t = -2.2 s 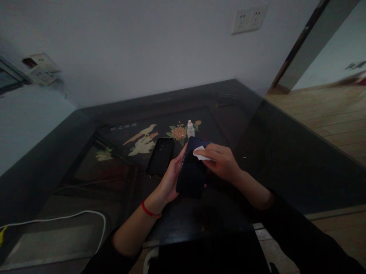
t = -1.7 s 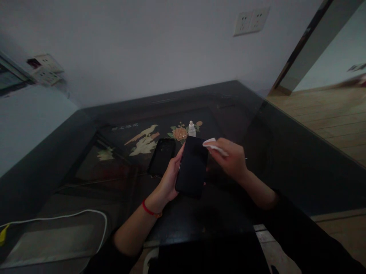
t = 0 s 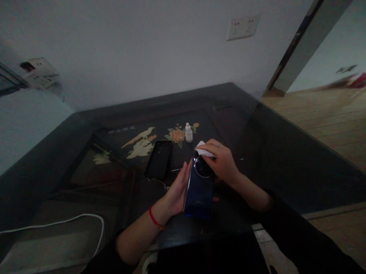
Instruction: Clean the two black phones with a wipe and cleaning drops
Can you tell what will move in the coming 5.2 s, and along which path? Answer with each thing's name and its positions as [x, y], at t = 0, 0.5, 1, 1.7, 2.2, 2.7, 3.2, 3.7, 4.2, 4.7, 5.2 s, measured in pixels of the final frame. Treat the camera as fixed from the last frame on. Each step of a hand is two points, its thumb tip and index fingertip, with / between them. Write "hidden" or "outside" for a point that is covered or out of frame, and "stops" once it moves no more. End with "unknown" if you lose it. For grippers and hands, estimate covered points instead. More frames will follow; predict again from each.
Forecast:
dark blue smartphone: [200, 184] [199, 185] [198, 188] [197, 184] [197, 182] [190, 175] [196, 184] [192, 170] [190, 171] [188, 171] [184, 169]
white wipe: [204, 149] [199, 159] [188, 178] [202, 155] [205, 152] [200, 164] [192, 172] [187, 187] [186, 194] [188, 188] [191, 188]
left hand: [188, 163]/[205, 160] [183, 161]/[202, 158] [179, 159]/[201, 160] [184, 160]/[202, 157] [181, 160]/[199, 155] [172, 156]/[189, 150] [178, 160]/[196, 155] [175, 158]/[196, 154] [172, 155]/[194, 151] [170, 154]/[190, 149] [165, 150]/[188, 145]
right hand: [201, 153]/[195, 151] [199, 161]/[191, 158] [190, 174]/[182, 172] [202, 156]/[194, 154] [204, 153]/[198, 151] [199, 165]/[193, 162] [193, 172]/[185, 169] [187, 188]/[179, 184] [186, 192]/[178, 189] [189, 188]/[181, 184] [190, 188]/[183, 184]

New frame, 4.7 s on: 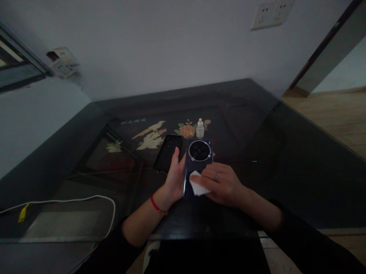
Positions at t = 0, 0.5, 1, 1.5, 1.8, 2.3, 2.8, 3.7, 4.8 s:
dark blue smartphone: [198, 167] [194, 165] [191, 164] [197, 173] [203, 177] [203, 179] [203, 182] [203, 184] [200, 173]
white wipe: [198, 184] [201, 185] [205, 187] [221, 159] [226, 147] [218, 153] [212, 160] [206, 173] [221, 154]
left hand: [181, 148]/[201, 145] [176, 144]/[199, 141] [173, 143]/[196, 140] [180, 147]/[203, 145] [185, 150]/[209, 150] [191, 153]/[210, 151] [195, 155]/[212, 154] [192, 153]/[210, 151] [184, 149]/[205, 148]
right hand: [199, 184]/[191, 180] [201, 184]/[193, 180] [204, 188]/[195, 182] [217, 163]/[209, 157] [223, 149]/[217, 146] [213, 157]/[208, 152] [209, 162]/[204, 158] [209, 168]/[200, 165] [217, 156]/[209, 152]

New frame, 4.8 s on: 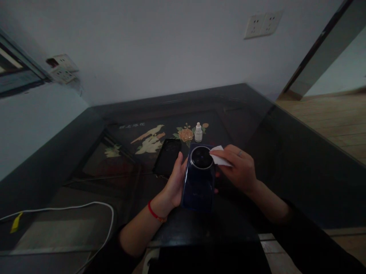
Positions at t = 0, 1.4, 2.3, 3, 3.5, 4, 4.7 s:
dark blue smartphone: [200, 177] [205, 188] [191, 168] [187, 164] [193, 170] [197, 173] [201, 165]
white wipe: [220, 157] [232, 148] [216, 165] [214, 196] [192, 206] [193, 216] [184, 218]
left hand: [183, 153]/[204, 151] [190, 157]/[220, 163] [175, 151]/[199, 148] [167, 151]/[187, 143] [172, 153]/[192, 148] [175, 155]/[194, 149] [183, 155]/[201, 152]
right hand: [216, 159]/[208, 155] [220, 152]/[217, 153] [208, 172]/[204, 172] [211, 197]/[200, 192] [196, 197]/[188, 197] [192, 204]/[187, 207] [188, 212]/[181, 213]

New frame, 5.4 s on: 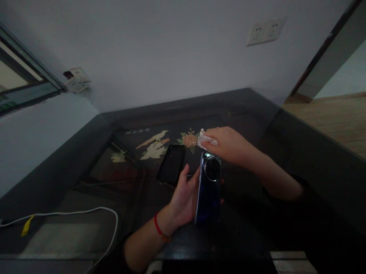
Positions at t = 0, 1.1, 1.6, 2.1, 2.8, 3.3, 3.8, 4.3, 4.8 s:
dark blue smartphone: [208, 188] [203, 184] [198, 181] [199, 179] [207, 169] [209, 173] [212, 169] [210, 170] [207, 171]
black phone case: [171, 164] [171, 164] [171, 164] [171, 164] [179, 165] [177, 168] [187, 171] [191, 169] [191, 172]
white wipe: [206, 141] [215, 144] [236, 150] [231, 160] [240, 165] stops
left hand: [190, 165]/[210, 165] [189, 162]/[211, 160] [187, 161]/[208, 164] [193, 163]/[198, 158] [179, 155]/[180, 144] [168, 161]/[169, 153] [182, 161]/[182, 153] [196, 166]/[188, 151] [202, 170]/[191, 152]
right hand: [200, 143]/[203, 148] [209, 147]/[214, 153] [237, 151]/[234, 155] [239, 162]/[233, 165] [207, 169]/[208, 176] [208, 170]/[208, 173] [213, 166]/[208, 167] [211, 169]/[209, 172] [209, 169]/[207, 172]

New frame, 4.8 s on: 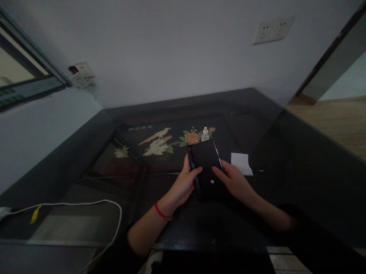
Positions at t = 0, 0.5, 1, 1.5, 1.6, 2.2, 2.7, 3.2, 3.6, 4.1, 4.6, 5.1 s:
dark blue smartphone: [209, 168] [205, 167] [205, 167] [193, 160] [194, 160] [194, 159] [200, 165] [213, 180] [214, 180] [203, 169] [208, 169] [206, 167]
black phone case: [193, 169] [204, 169] [205, 168] [193, 161] [194, 161] [194, 160] [200, 166] [213, 181] [214, 181] [203, 170] [208, 170] [206, 168]
left hand: [204, 167]/[194, 150] [208, 170]/[192, 150] [208, 168]/[194, 148] [194, 157]/[179, 141] [194, 157]/[179, 140] [194, 157]/[180, 141] [201, 161]/[190, 145] [214, 177]/[204, 153] [216, 177]/[206, 154] [202, 166]/[192, 151] [198, 164]/[198, 155] [198, 161]/[196, 153]
right hand: [211, 167]/[208, 169] [208, 171]/[206, 170] [209, 173]/[218, 174] [212, 180]/[206, 178] [211, 180]/[207, 178] [209, 178]/[209, 177] [213, 169]/[210, 169] [224, 155]/[216, 155] [222, 154]/[217, 154] [211, 169]/[210, 157] [215, 166]/[211, 156] [212, 163]/[210, 159]

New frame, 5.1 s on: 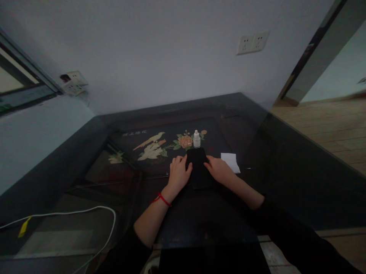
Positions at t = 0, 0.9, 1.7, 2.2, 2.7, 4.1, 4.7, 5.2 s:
white wipe: [230, 162] [219, 163] [212, 165] [216, 164] stops
left hand: [190, 163]/[189, 155] [187, 165]/[189, 156] [187, 166]/[191, 158] [185, 170]/[188, 160] [181, 159]/[183, 162] [191, 167]/[183, 153] [192, 168]/[188, 153] [193, 169]/[188, 153]
right hand: [204, 163]/[203, 160] [219, 154]/[219, 154] [209, 161]/[205, 151] [220, 161]/[218, 157] [223, 153]/[224, 155] [212, 164]/[209, 161] stops

